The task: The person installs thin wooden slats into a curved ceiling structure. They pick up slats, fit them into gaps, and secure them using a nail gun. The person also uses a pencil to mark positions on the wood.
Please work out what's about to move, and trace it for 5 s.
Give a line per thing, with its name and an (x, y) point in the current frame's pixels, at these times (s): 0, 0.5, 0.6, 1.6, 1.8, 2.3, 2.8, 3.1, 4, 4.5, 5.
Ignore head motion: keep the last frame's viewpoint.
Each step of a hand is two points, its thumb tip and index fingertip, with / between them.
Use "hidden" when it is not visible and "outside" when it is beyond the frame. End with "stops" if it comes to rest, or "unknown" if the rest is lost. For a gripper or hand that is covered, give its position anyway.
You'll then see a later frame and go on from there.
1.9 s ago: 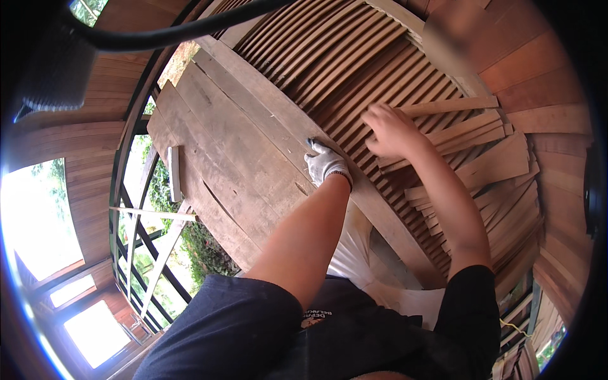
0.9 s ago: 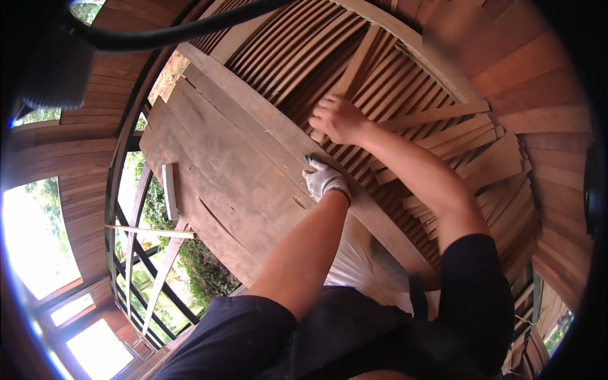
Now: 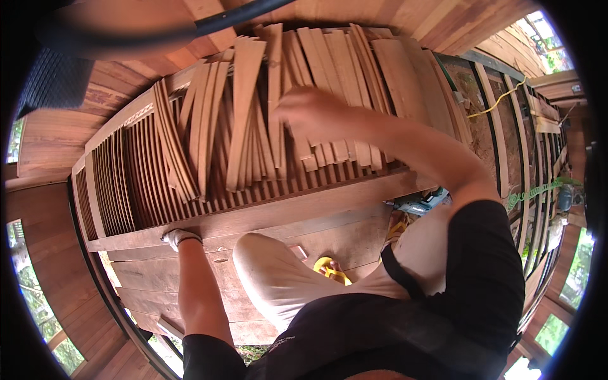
bunch of thin wooden slats: (366, 90) (350, 90) (339, 89) (314, 111) (314, 111) (314, 111) (314, 111) (314, 111) (314, 111) (314, 111) (311, 105)
wide wooden board with dowels: (399, 85) (399, 85) (399, 85) (398, 117) (400, 122) (399, 105) (402, 100) (402, 109) (412, 98) stops
long wooden rail: (266, 211) (266, 211) (266, 211) (266, 211) (300, 210) (296, 215) (283, 212) (291, 212) (321, 204) (272, 212) (274, 212)
left hand: (161, 225)/(175, 235) (166, 222)/(169, 243) (167, 221)/(172, 242) (388, 211)/(382, 172) (382, 202)/(379, 171) (382, 206)/(381, 175) (379, 207)/(381, 173) (380, 206)/(382, 174) (390, 201)/(388, 172) (385, 201)/(376, 170) (346, 163)/(320, 146)
right hand: (291, 120)/(277, 118) (344, 95)/(368, 73) (336, 100)/(354, 78) (415, 127)/(414, 115) (417, 132)/(413, 115) (418, 138)/(413, 119) (417, 137)/(412, 121) (422, 132)/(410, 124) (417, 191)/(428, 157) (415, 188)/(436, 159) (383, 179)/(381, 153)

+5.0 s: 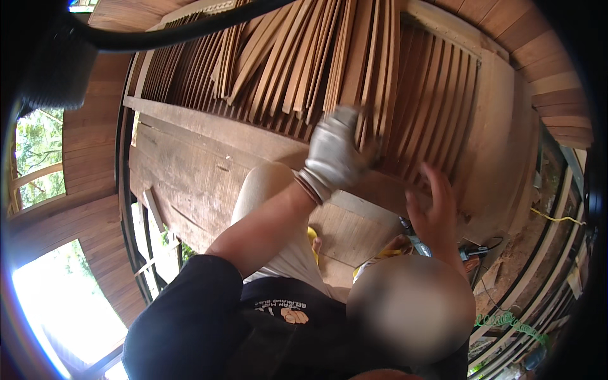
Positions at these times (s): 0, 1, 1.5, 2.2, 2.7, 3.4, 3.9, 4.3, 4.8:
bunch of thin wooden slats: (375, 66) (391, 68) stops
long wooden rail: (275, 147) (246, 142) (259, 139) (297, 155) (304, 156) (296, 152) (255, 133) (248, 134) (240, 138)
left hand: (378, 146)/(362, 112) (386, 195)/(395, 159) (385, 193)/(394, 175) (366, 195)/(379, 165) (356, 193)/(374, 161) (353, 194)/(372, 158) (373, 198)/(388, 169) stops
right hand: (406, 190)/(422, 161) (415, 152)/(427, 116) (402, 220)/(408, 183) (389, 214)/(395, 186) (386, 194)/(392, 177) (386, 193)/(394, 179) (388, 207)/(404, 173) stops

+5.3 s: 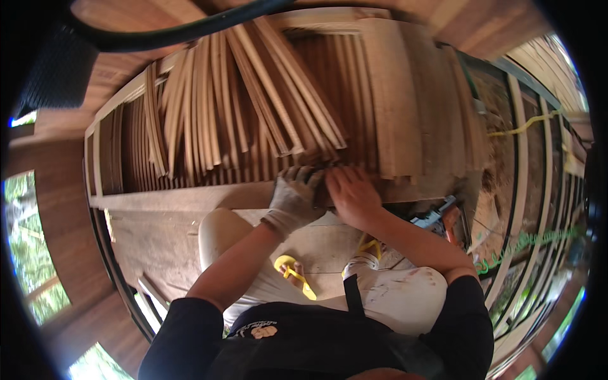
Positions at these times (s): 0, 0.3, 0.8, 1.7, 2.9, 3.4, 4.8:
wide wooden board with dowels: (391, 95) (391, 95) (390, 101) (381, 95) (398, 123) stops
long wooden rail: (242, 196) (233, 195) (238, 197) (255, 193) (255, 193) (257, 192) (268, 195)
left hand: (328, 208)/(320, 169) (329, 212)/(319, 172) (323, 213)/(315, 172) (349, 159)/(344, 143) (371, 191)/(366, 146) (354, 201)/(359, 158) (359, 208)/(364, 169)
right hand: (337, 200)/(330, 174) (373, 144)/(384, 116) (403, 138)/(412, 112) (396, 141)/(402, 113) (371, 287)/(382, 288) (377, 284)/(386, 286) (384, 282)/(392, 285)

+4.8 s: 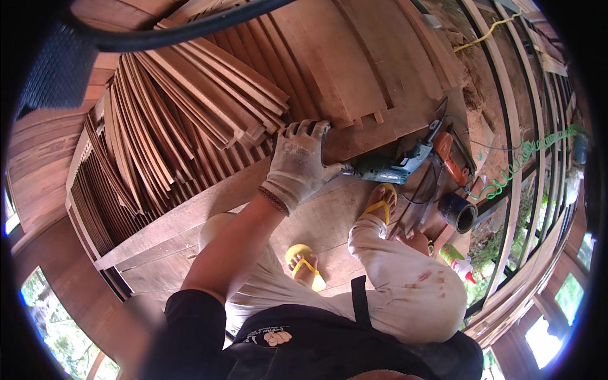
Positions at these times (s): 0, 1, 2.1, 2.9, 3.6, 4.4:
wide wooden board with dowels: (333, 62) (330, 61) (327, 44) (314, 32) stops
long wooden rail: (219, 198) (187, 214) stops
left hand: (334, 168)/(322, 124) (320, 161)/(308, 132) (325, 16)/outside (323, 28)/outside (323, 32)/outside (325, 29)/outside
right hand: (400, 234)/(409, 233) (366, 49)/(359, 46) (360, 65)/(362, 54) (371, 50)/(373, 38) outside outside

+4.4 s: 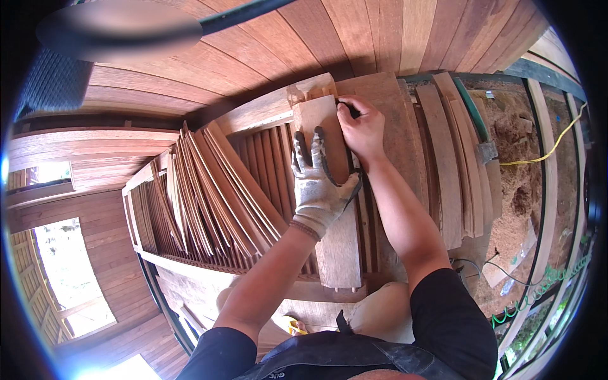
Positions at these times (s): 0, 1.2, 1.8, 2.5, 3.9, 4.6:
wide wooden board with dowels: (331, 190) (331, 192) (332, 188) (333, 187) (320, 206) (321, 196)
teal electric drill: (383, 301) (383, 301) (383, 301) (383, 301) (383, 301) (371, 296)
left hand: (351, 177)/(313, 130) (350, 177)/(312, 131) (361, 179)/(323, 136) (360, 188)/(322, 141) (348, 139)/(309, 104) (344, 133)/(301, 106)
right hand: (341, 105)/(340, 99) (336, 111)/(336, 101) (352, 118)/(347, 106) (349, 124)/(349, 110) unknown

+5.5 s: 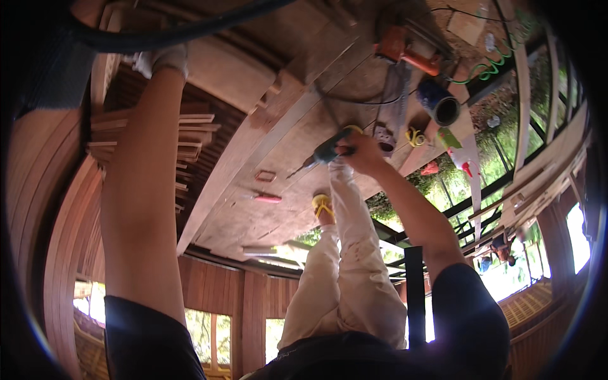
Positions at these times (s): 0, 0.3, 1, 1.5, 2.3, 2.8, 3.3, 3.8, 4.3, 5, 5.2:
wide wooden board with dowels: (214, 71) (207, 65) (196, 72) (187, 72) (158, 42) (201, 17) (206, 37) (187, 41) (219, 38) (220, 63) (222, 63)
teal electric drill: (331, 150) (308, 133) (316, 124) stops
orange nail gun: (404, 50) (404, 50) (433, 30) (387, 33) stops
hand saw: (393, 104) (393, 104) (393, 104) (393, 104) (398, 134) (391, 120) (391, 120) (391, 120) (391, 120) hidden hidden
dark pencil: hidden hidden hidden hidden hidden (410, 90) (410, 90) (407, 94) (414, 90) (230, 31) (236, 26)
left hand: (173, 15)/(124, 34) (170, 16)/(123, 38) (164, 25)/(120, 44) (156, 23)/(113, 42) (140, 2)/(119, 14) outside/(121, 3) outside/(117, 22) (149, 2)/(112, 23) outside/(117, 19) (162, 1)/(119, 18) (157, 5)/(113, 21)
right hand: (339, 149)/(343, 145) (312, 127)/(313, 116) (448, 56)/(449, 41) (393, 59)/(398, 47) (367, 187)/(374, 186) (356, 170)/(360, 171) (406, 100)/(416, 95) (406, 100)/(409, 97) (409, 94)/(411, 95) (236, 65)/(232, 41) (238, 62)/(234, 40)

